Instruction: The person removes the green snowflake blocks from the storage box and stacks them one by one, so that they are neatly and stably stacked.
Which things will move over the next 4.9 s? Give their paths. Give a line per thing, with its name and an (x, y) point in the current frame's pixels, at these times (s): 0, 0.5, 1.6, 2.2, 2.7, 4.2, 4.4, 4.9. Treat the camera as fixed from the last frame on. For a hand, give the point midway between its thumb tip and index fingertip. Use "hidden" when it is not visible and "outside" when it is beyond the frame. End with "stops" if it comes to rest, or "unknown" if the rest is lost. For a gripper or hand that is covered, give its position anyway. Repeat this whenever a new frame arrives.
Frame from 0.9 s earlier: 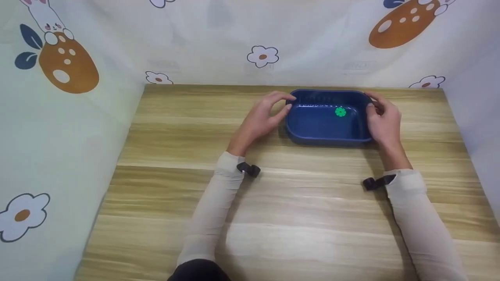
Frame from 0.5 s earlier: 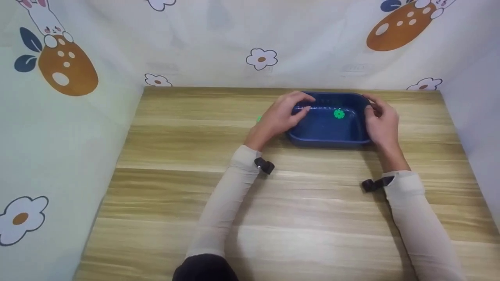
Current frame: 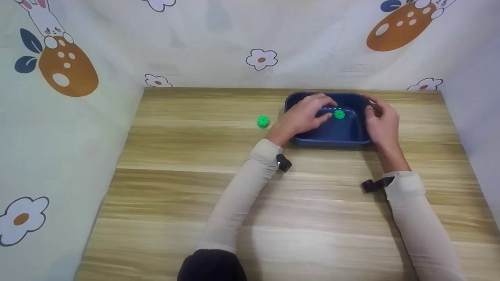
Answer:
green snowflake block: (339, 114) (340, 116) (335, 120) (336, 122) (338, 121) (304, 109) (297, 108) (278, 110)
left hand: (331, 113) (342, 121) (335, 125) (336, 125) (338, 124) (305, 113) (297, 112) (277, 112)

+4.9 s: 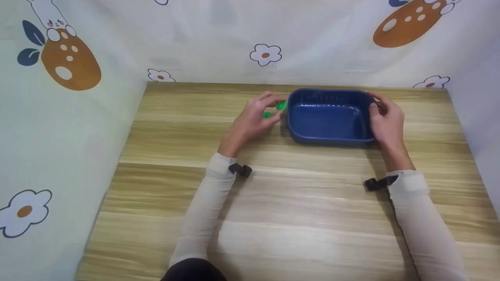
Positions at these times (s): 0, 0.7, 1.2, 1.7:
green snowflake block: (281, 106) (267, 115) stops
left hand: (281, 108) (267, 117) stops

